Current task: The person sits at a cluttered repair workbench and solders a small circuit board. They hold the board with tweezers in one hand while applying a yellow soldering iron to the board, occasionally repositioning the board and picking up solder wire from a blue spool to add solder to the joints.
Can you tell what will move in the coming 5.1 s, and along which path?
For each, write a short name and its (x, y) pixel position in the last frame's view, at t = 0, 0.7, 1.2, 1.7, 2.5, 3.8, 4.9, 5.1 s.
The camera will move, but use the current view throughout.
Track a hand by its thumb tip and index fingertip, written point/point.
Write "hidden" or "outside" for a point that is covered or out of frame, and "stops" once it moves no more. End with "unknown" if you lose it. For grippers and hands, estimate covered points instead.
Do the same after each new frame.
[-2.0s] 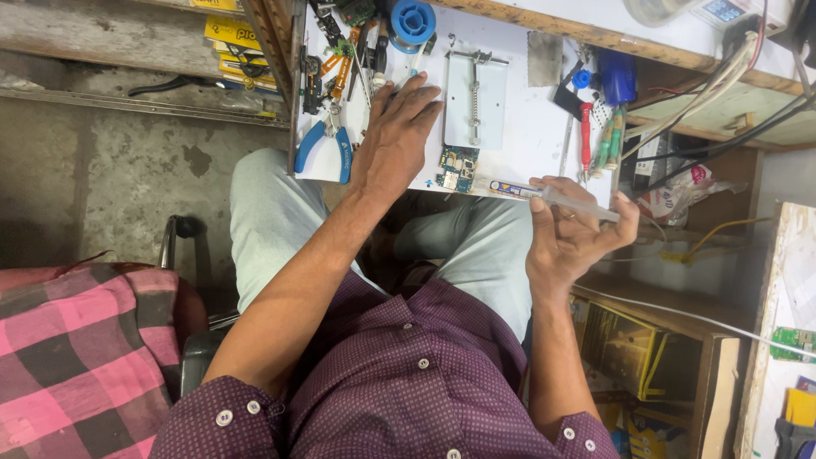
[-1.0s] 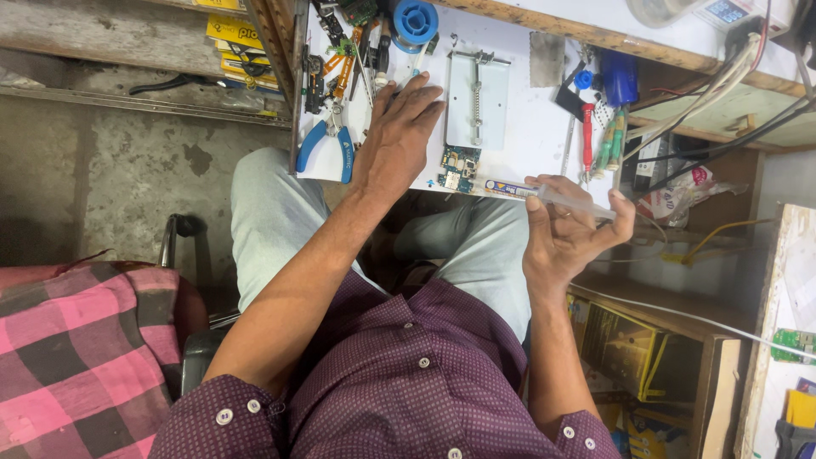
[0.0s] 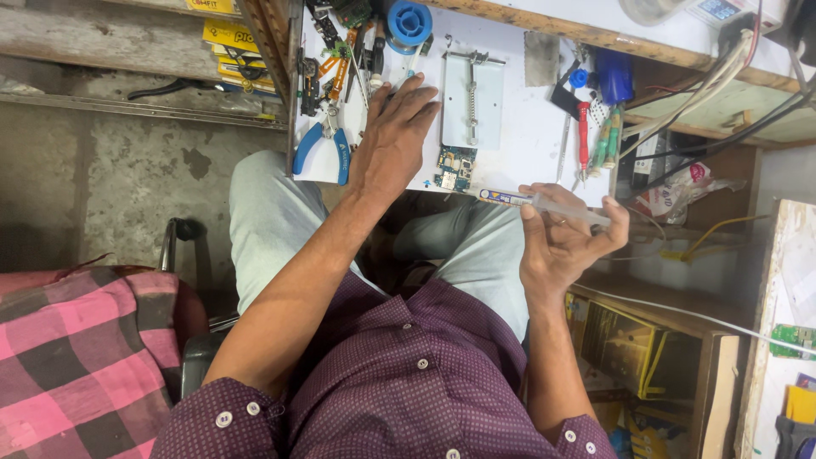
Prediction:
clear flux syringe with blue label: (542, 205) (578, 183) (546, 98) (542, 98) hidden (542, 120) stops
left hand: (411, 127)/(433, 106) (407, 127)/(427, 108) (404, 127)/(424, 107) (405, 128)/(424, 108) (403, 127)/(423, 107) (401, 125)/(421, 105) (413, 97)/(438, 75) (412, 96)/(438, 74)
right hand: (528, 206)/(599, 200) (562, 180)/(583, 178) (530, 142)/(525, 130) (541, 152)/(526, 133) (525, 88)/(517, 65) (473, 237)/(475, 229) (446, 248)/(447, 240) (446, 246)/(447, 238)

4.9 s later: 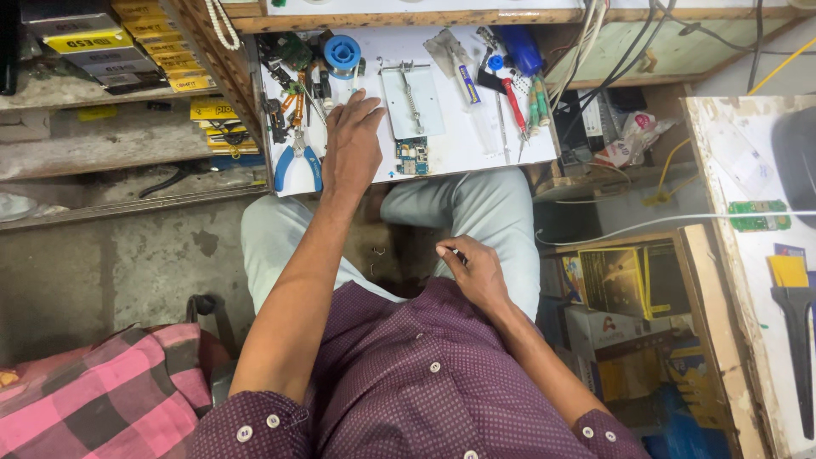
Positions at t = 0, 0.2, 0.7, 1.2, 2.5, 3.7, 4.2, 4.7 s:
left hand: (371, 122)/(387, 100) (371, 121)/(387, 98) (365, 126)/(381, 105) (363, 131)/(378, 109) (353, 142)/(368, 123) (333, 165)/(350, 141) (340, 166)/(356, 145) (355, 158)/(369, 138)
right hand: (440, 250)/(440, 244) (439, 248)/(439, 242) (437, 254)/(436, 248) (417, 260)/(416, 253) (419, 276)/(417, 270) unknown

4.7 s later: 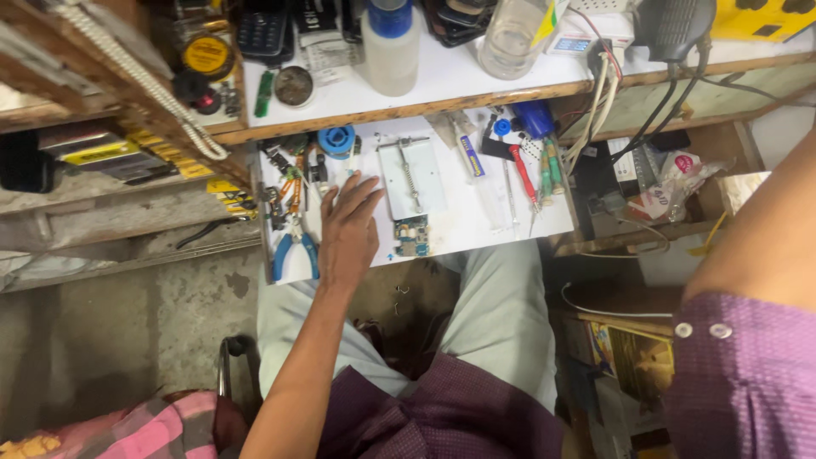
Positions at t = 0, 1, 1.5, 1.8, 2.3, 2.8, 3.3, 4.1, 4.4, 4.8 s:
yellow soldering iron: hidden (624, 215) (491, 260) (487, 251) (491, 248) (505, 244) (524, 241) (537, 243) (547, 236) (542, 236)
flat dark metal file: hidden hidden (262, 174) (257, 170) (254, 158) (257, 172) (305, 225) (349, 243) (353, 247) (366, 252)
left hand: (367, 215)/(380, 195) (320, 188)/(319, 184) (316, 183)/(312, 181) (313, 179)/(303, 180) (298, 180)/(289, 181) (275, 186)/(276, 191) (307, 241)/(321, 242) (352, 267)/(351, 268) (356, 274)/(347, 265) (360, 271)/(354, 272)
right hand: outside/(814, 17) (664, 263)/(649, 237) (492, 283)/(509, 276) (479, 264)/(501, 259) (495, 266)/(512, 258) (508, 259)/(518, 249) (534, 251)/(552, 247) (549, 246)/(559, 241) (570, 232)/(559, 229) (549, 236)/(546, 231)

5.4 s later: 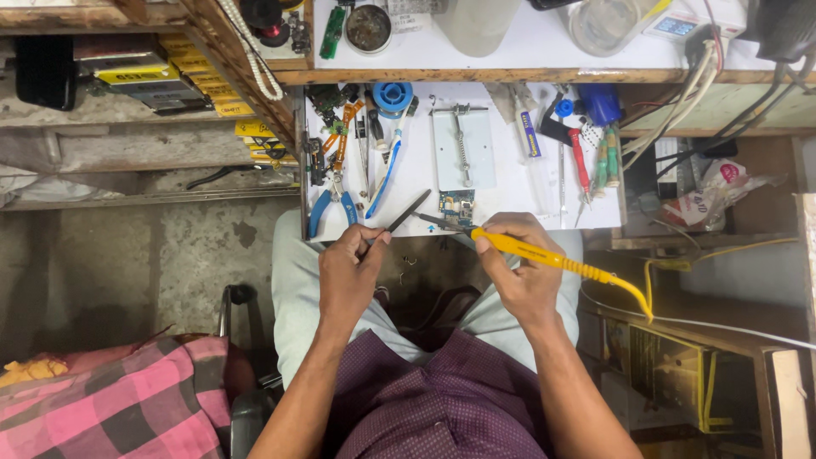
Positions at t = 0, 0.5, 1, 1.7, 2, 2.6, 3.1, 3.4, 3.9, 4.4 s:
yellow soldering iron: (505, 244) (495, 253) (490, 254) (483, 263) (481, 263) (483, 255) (529, 249) (507, 266) (481, 263) (476, 265)
right hand: (482, 241)/(491, 232) (475, 248)/(482, 236) (467, 247)/(476, 235) (459, 260)/(465, 248) (460, 259)/(466, 247) (458, 252)/(463, 241) (507, 241)/(520, 235) (488, 261)/(497, 251) (461, 257)/(465, 244) (450, 261)/(452, 250)

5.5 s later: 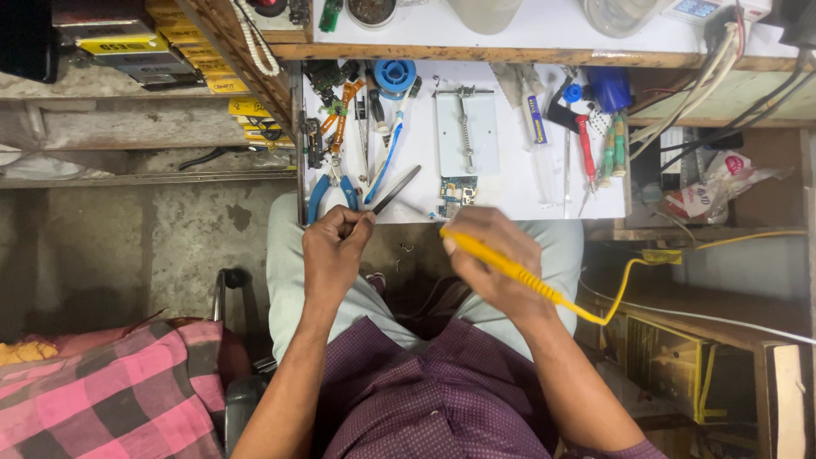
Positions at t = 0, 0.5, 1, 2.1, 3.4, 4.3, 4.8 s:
yellow soldering iron: (472, 246) (476, 236) (498, 208) (465, 254) (473, 244) (483, 229) (496, 220)
right hand: (454, 239)/(456, 225) (460, 231)/(462, 218) (477, 211)/(478, 201) (453, 241)/(454, 229) (452, 235)/(455, 221) (456, 226)/(458, 213) (471, 215)/(475, 203)

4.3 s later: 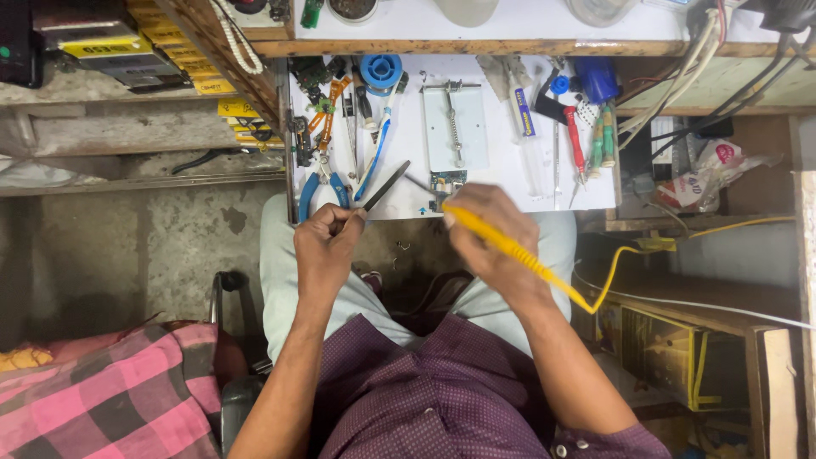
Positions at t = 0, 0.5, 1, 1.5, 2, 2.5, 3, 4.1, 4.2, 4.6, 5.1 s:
yellow soldering iron: (474, 223) (487, 214) (467, 228) (476, 217) (506, 201) (603, 216) (627, 211) (591, 221) (578, 219) (517, 209) (497, 202)
flat dark metal file: (381, 191) (383, 193) (382, 193) (382, 190) (384, 192) (397, 173) (408, 160) (405, 164) (405, 165) (400, 165) (394, 166)
left hand: (360, 213)/(361, 222) (363, 214)/(362, 225) (361, 214)/(362, 226) (362, 214)/(362, 223) (365, 215)/(364, 219) (387, 193)/(375, 202) (401, 186)/(385, 192) (396, 192)/(385, 196) (396, 194)/(385, 197) (388, 193)/(381, 197) (380, 195)/(376, 199)
right hand: (447, 221)/(448, 208) (463, 210)/(466, 198) (448, 222)/(449, 208) (449, 218)/(450, 204) (485, 198)/(491, 184) (589, 206)/(601, 205) (615, 202)/(629, 199) (572, 213)/(583, 206) (561, 214)/(572, 206) (496, 208)/(504, 197) (476, 201)/(479, 190)

